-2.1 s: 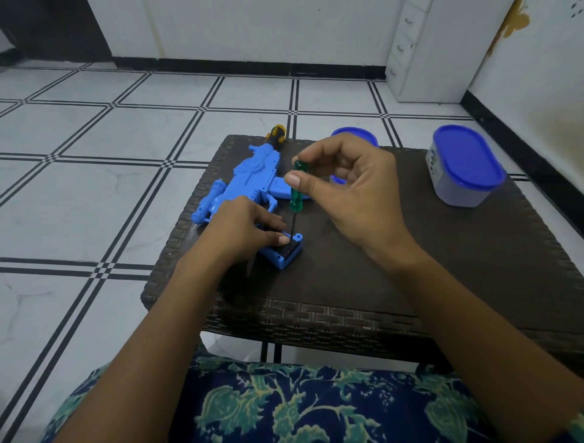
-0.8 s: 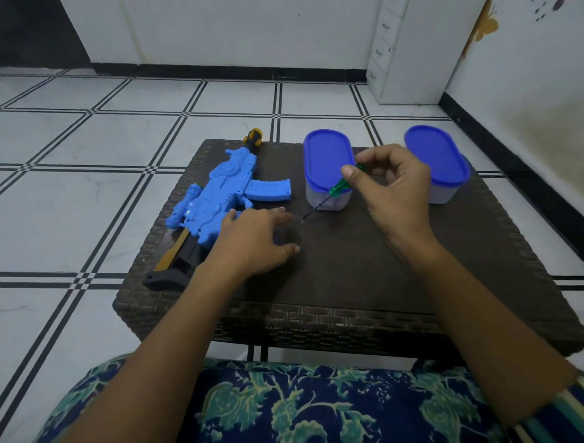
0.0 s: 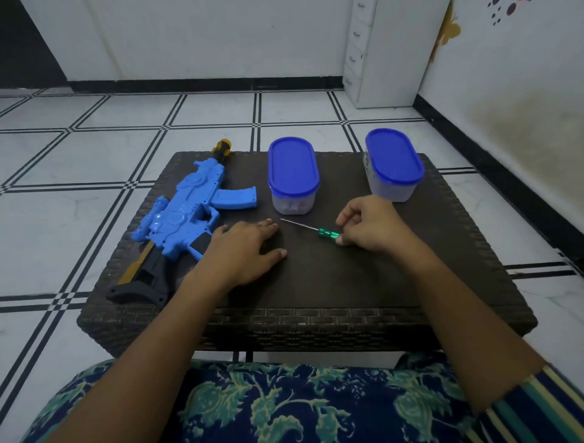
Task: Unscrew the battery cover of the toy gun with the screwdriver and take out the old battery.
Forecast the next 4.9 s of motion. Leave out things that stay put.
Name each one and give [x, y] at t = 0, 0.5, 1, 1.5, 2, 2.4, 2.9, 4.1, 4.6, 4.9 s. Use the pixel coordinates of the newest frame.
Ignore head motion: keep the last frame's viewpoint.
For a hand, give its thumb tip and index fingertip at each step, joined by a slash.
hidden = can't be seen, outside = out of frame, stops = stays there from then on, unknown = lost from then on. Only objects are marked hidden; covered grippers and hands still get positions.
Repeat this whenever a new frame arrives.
blue toy gun: [184, 210] [184, 209] [175, 209] [165, 203] [177, 207] [168, 220] stops
green screwdriver: [327, 234] [325, 236] [324, 237] [324, 237] [315, 231] [309, 226] [296, 224] [212, 205] [236, 208] [248, 193]
black battery cover: [201, 243] [201, 243] [198, 254] [194, 221] [256, 258] [270, 267] stops
left hand: [285, 248]/[279, 220] [249, 269]/[227, 229] [237, 255]/[216, 254] [201, 194]/[206, 233] [227, 276]/[231, 237] [253, 272]/[238, 240] [257, 268]/[239, 211] [255, 261]/[244, 216] stops
right hand: [336, 242]/[336, 226] [271, 239]/[264, 223] [237, 258]/[225, 241] [206, 245]/[205, 213] [257, 274]/[281, 257] [319, 235]/[324, 221] [309, 221]/[316, 217] [220, 200]/[234, 203] [233, 221]/[241, 237] [242, 209]/[241, 226]

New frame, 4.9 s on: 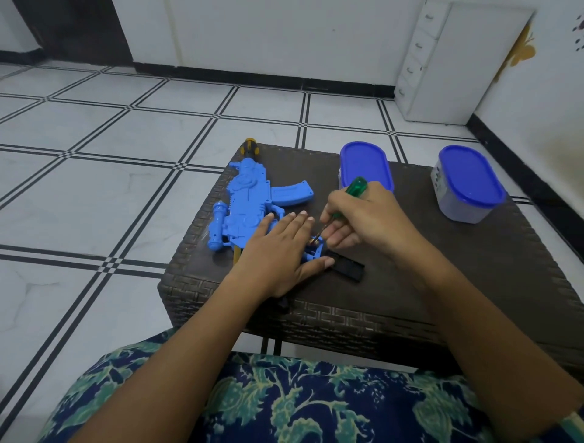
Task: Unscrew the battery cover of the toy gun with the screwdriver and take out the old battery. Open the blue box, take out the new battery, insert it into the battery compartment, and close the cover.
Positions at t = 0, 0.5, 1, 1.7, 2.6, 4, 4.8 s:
green screwdriver: [352, 192] [335, 203] [338, 202] [373, 188] [395, 244] [398, 252] [398, 252]
white and copper battery: hidden hidden hidden hidden hidden [293, 216] [344, 228]
left hand: [330, 257]/[313, 212] [330, 257]/[313, 217] [327, 255]/[312, 215] [332, 248]/[312, 216] [320, 245]/[315, 208] [274, 218]/[285, 207] [328, 221]/[336, 213]
right hand: [327, 207]/[321, 223] [315, 211]/[319, 230] [322, 215]/[319, 234] [350, 185]/[343, 186] [391, 272]/[375, 236] [363, 238]/[378, 233] [352, 243]/[364, 241]

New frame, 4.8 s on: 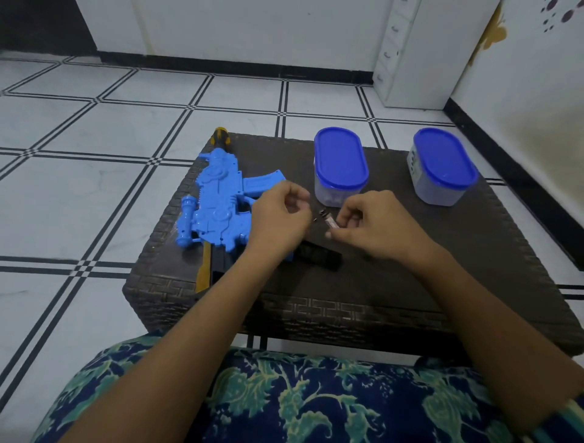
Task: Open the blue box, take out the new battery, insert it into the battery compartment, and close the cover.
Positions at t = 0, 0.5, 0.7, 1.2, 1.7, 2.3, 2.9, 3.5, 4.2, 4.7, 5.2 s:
blue toy gun: [218, 199] [214, 186] [211, 193] [232, 184] [231, 185] [245, 152] [218, 177] [227, 186] [231, 185] stops
white and copper battery: [331, 222] [346, 223] [351, 224] stops
white and copper battery: [318, 216] [338, 227] [346, 231] stops
white and copper battery: hidden hidden hidden hidden hidden [256, 217] [248, 224] [288, 228] [335, 233] [341, 239] [341, 239]
left hand: [301, 210]/[309, 202] [260, 224]/[238, 201] [250, 251]/[221, 203] [231, 226]/[220, 168] [232, 228]/[207, 218] [222, 215]/[203, 169] [216, 220]/[195, 186] [225, 228]/[206, 202] [224, 235]/[211, 202] [295, 228]/[304, 216] [437, 206]/[433, 186]
right hand: [327, 232]/[339, 230] [318, 225]/[339, 222] [260, 257]/[273, 217] [247, 240]/[269, 220] [247, 238]/[266, 217] [260, 205]/[266, 212] [249, 221]/[243, 212] [236, 220]/[248, 220] [338, 236]/[344, 233] [362, 215]/[373, 213] [434, 220]/[480, 190]

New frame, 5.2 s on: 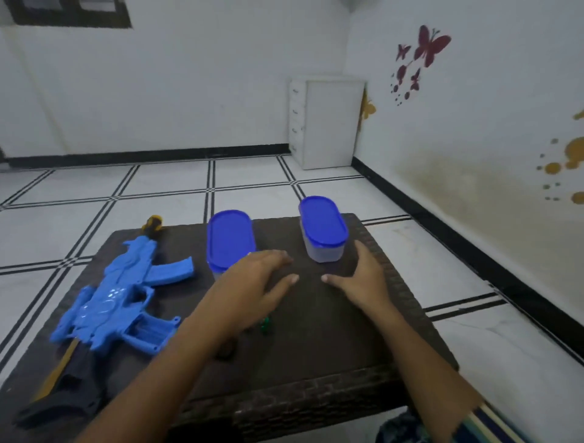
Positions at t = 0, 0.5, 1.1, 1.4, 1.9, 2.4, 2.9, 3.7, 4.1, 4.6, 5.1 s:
white and copper battery: [247, 299] [247, 299] [247, 299] [247, 299] [247, 299] [245, 297] [244, 296] [248, 304] [322, 230] [323, 240] [323, 248]
white and copper battery: [242, 308] [242, 308] [242, 308] [242, 308] [242, 308] [242, 308] [241, 315] [274, 265] [291, 238] hidden hidden
white and copper battery: [237, 318] [237, 318] [237, 318] [237, 318] [237, 318] [237, 318] [235, 323] [239, 322] [287, 244] hidden hidden
blue oval lid: [323, 220] [325, 217] [332, 236] [262, 189] [229, 237] [239, 243] [239, 243] [239, 243] [239, 243] [239, 243] [255, 235]
clear plastic container: [322, 248] [330, 251] [324, 265] [314, 247] [309, 248] [313, 258] stops
left hand: [297, 274]/[297, 254] [317, 243]/[327, 236] [313, 254]/[309, 247] [248, 184]/[247, 177] [202, 248]/[192, 243] [204, 285]/[195, 292] [237, 328]/[242, 308] [236, 321]/[235, 320] [293, 245]/[283, 245] [315, 250]/[311, 250] [256, 262]/[250, 257]
right hand: [321, 278]/[354, 242] [322, 270]/[341, 236] [307, 274]/[332, 257] [304, 277]/[336, 236] [300, 280]/[335, 234] [236, 283]/[241, 283] [243, 295]/[248, 290] [241, 313]/[243, 301] [314, 228]/[323, 230] [321, 243]/[328, 245] [331, 243]/[330, 238]

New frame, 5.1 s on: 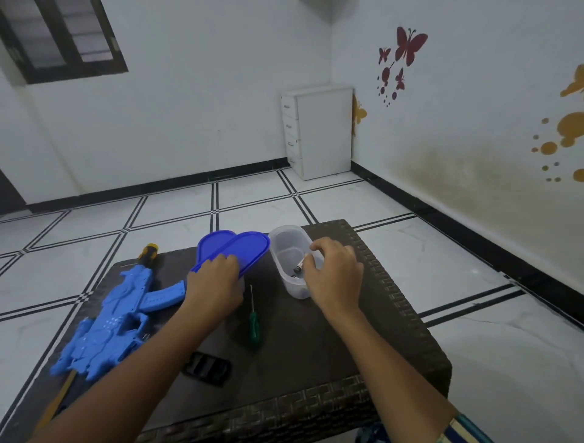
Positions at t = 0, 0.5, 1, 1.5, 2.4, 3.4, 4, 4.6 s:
blue oval lid: [236, 253] [273, 233] [294, 250] [294, 251] [290, 257] stops
blue oval lid: [213, 244] [213, 244] [213, 244] [213, 244] [213, 244] [210, 263] [207, 255] [221, 224]
left hand: [241, 279]/[235, 275] [261, 236]/[266, 248] [281, 246]/[277, 269] [280, 248]/[269, 260] [237, 210]/[233, 208] [202, 232]/[205, 231] [197, 214]/[206, 229] [224, 193]/[224, 204]
right hand: [312, 252]/[311, 247] [288, 240]/[291, 257] [325, 263]/[328, 271] [317, 257]/[327, 256] [266, 218]/[268, 214] [223, 220]/[231, 219] [221, 210]/[229, 212] [248, 167]/[245, 191]

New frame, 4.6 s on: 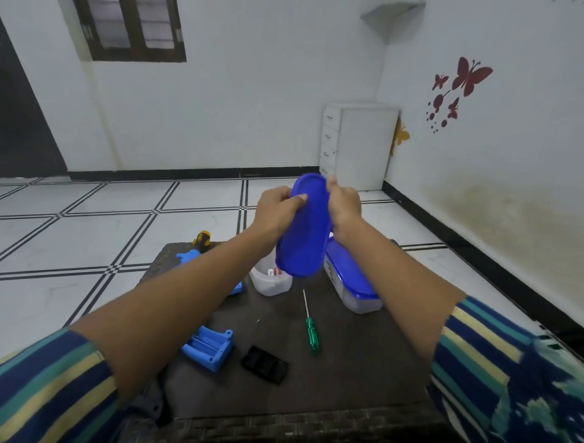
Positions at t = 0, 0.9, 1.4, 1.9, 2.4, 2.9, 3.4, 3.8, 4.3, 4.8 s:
blue toy gun: [188, 259] [188, 259] [188, 259] [174, 301] [170, 302] [169, 303] [173, 292] stops
blue oval lid: [304, 226] [357, 264] stops
white battery: hidden hidden hidden hidden hidden hidden [207, 316] [196, 335] [206, 331] [197, 346]
left hand: [304, 196]/[302, 206] [330, 278]/[343, 240] [282, 292]/[285, 276] [189, 332]/[198, 319] [202, 333]/[210, 317] [194, 332]/[211, 318] [188, 329]/[193, 306] stops
right hand: [329, 174]/[319, 197] [385, 264]/[380, 256] [298, 275]/[294, 259] [276, 273]/[272, 268] [277, 289]/[264, 283] [270, 290]/[261, 285] [209, 301]/[212, 293] [201, 323]/[195, 315] [214, 314]/[203, 309] [196, 347]/[202, 345]

